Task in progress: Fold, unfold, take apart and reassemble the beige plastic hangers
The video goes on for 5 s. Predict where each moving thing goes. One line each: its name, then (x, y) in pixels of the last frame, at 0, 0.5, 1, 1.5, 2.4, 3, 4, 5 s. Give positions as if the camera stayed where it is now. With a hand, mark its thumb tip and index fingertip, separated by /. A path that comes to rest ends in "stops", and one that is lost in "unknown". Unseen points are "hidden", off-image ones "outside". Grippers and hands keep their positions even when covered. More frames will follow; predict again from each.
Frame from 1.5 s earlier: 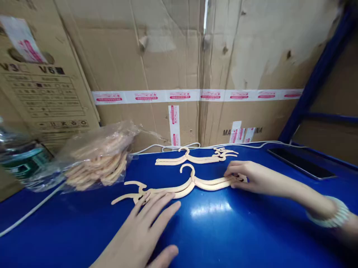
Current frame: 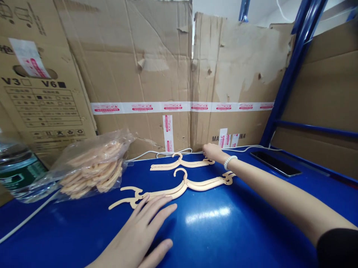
beige folding plastic hanger: (180, 162) (180, 162) (180, 162) (181, 164) (201, 171) (202, 177) (198, 183) (194, 171)
beige hanger end piece: hidden (197, 149) (133, 205) (125, 196) (129, 187) (131, 189) (128, 191) (118, 194)
left hand: (166, 236)/(178, 208) (167, 239)/(178, 211) (159, 204)/(160, 212) (150, 193)/(147, 198) (148, 189)/(143, 195) (149, 191)/(147, 197) (151, 193)/(150, 195) (146, 189)/(140, 192)
right hand: (203, 156)/(203, 152) (195, 149)/(193, 150) (165, 207)/(173, 206) (194, 167)/(195, 169) (211, 176)/(207, 174) (213, 178)/(209, 178) (213, 181)/(206, 180) (208, 184)/(205, 181)

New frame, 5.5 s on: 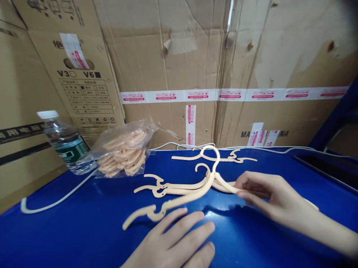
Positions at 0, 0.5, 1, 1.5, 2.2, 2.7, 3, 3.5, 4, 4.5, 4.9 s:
beige folding plastic hanger: (213, 175) (210, 189) (210, 186) (211, 185) (210, 185) (209, 182) stops
beige hanger end piece: (148, 211) (147, 199) (151, 190) (152, 190) stops
left hand: (197, 262)/(226, 250) (192, 254)/(206, 222) (196, 253)/(203, 215) (196, 252)/(199, 215) (196, 253)/(198, 215) (195, 252)/(200, 213) (195, 249)/(203, 211) (190, 229)/(198, 205) (188, 221)/(196, 204) (185, 219)/(194, 206) (183, 215)/(194, 203)
right hand: (237, 191)/(240, 194) (240, 201)/(236, 203) (241, 193)/(236, 195) (239, 195)/(231, 185) (230, 208)/(220, 178) (230, 207)/(220, 175) unknown

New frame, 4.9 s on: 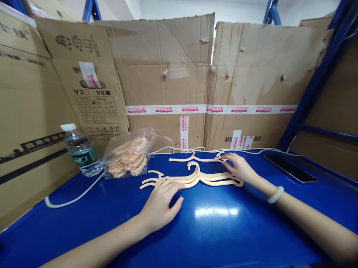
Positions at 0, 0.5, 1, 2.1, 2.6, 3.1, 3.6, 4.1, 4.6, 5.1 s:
beige folding plastic hanger: (194, 157) (194, 157) (194, 157) (194, 157) (206, 153) (207, 162) (206, 169) (203, 178) (200, 168) (200, 169)
beige hanger end piece: (219, 154) (217, 153) (218, 147) (157, 162) (151, 160) (155, 169) (157, 171) (154, 173) (149, 173) (156, 189)
left hand: (180, 198)/(187, 190) (195, 208)/(204, 201) (191, 207)/(201, 200) (168, 162)/(165, 170) (167, 164)/(161, 166) (166, 171)/(163, 176) (168, 177)/(165, 180) (168, 176)/(163, 182) (166, 173)/(160, 178) (188, 236)/(194, 234)
right hand: (223, 160)/(219, 159) (214, 157)/(213, 155) (217, 149)/(214, 150) (205, 159)/(205, 161) (217, 161)/(214, 159) (218, 170)/(210, 170) (219, 175)/(211, 173) (216, 181)/(203, 176) (214, 180)/(204, 173) (215, 178)/(213, 181)

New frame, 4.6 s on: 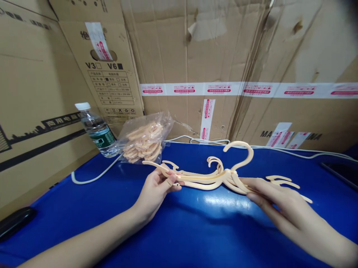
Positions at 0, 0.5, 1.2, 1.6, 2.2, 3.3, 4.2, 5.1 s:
beige folding plastic hanger: (219, 170) (219, 170) (219, 170) (219, 166) (215, 154) (215, 151) stops
beige folding plastic hanger: (220, 173) (220, 173) (220, 173) (220, 171) (215, 157) (215, 153) stops
beige folding plastic hanger: (222, 179) (222, 179) (222, 179) (221, 176) (215, 160) (215, 157) stops
beige folding plastic hanger: (229, 173) (227, 172) (224, 188) (223, 182) (216, 165) (218, 163) (218, 166) (217, 167)
beige hanger end piece: (162, 169) (169, 186) (166, 184) (168, 180) (170, 164) (172, 160) (170, 162) hidden
left hand: (182, 174)/(174, 176) outside/(215, 266) (198, 226)/(207, 212) (199, 225)/(208, 201) (206, 211)/(204, 179) (198, 186)/(200, 172) (192, 184)/(195, 172) (189, 181)/(193, 170)
right hand: (251, 195)/(234, 181) (250, 190)/(246, 192) (247, 198)/(245, 201) (234, 194)/(230, 172) (221, 174)/(221, 156) (263, 170)/(247, 166) (265, 169)/(253, 166) (274, 160)/(270, 160)

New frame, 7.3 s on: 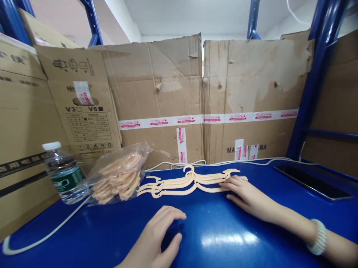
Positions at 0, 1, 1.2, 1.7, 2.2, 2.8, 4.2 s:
beige folding plastic hanger: (196, 184) (206, 166) (206, 166) (195, 185) (196, 187) (193, 183) (198, 226)
left hand: (178, 233)/(187, 223) (174, 212)/(174, 202) (169, 202)/(164, 189) (176, 208)/(175, 199) (174, 205)/(174, 195) (174, 207)/(172, 190) (190, 226)/(193, 217)
right hand: (227, 195)/(216, 188) (232, 186)/(228, 184) (233, 187)/(227, 184) (230, 199)/(220, 198) (239, 194)/(229, 194) (230, 187)/(228, 170) (221, 258)/(199, 222)

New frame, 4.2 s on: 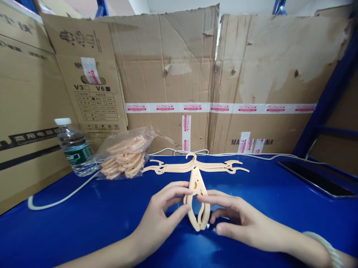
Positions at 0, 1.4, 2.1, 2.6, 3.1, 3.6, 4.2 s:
left hand: (190, 202)/(193, 195) (181, 211)/(191, 198) (185, 212)/(188, 210) (183, 213)/(186, 210) (183, 211)/(186, 206) (177, 198)/(181, 195) (177, 199)/(182, 197)
right hand: (217, 230)/(199, 199) (216, 206)/(203, 195) (220, 214)/(198, 202) (214, 220)/(199, 202) (214, 219)/(199, 202) (230, 177)/(222, 169) (225, 184)/(219, 172)

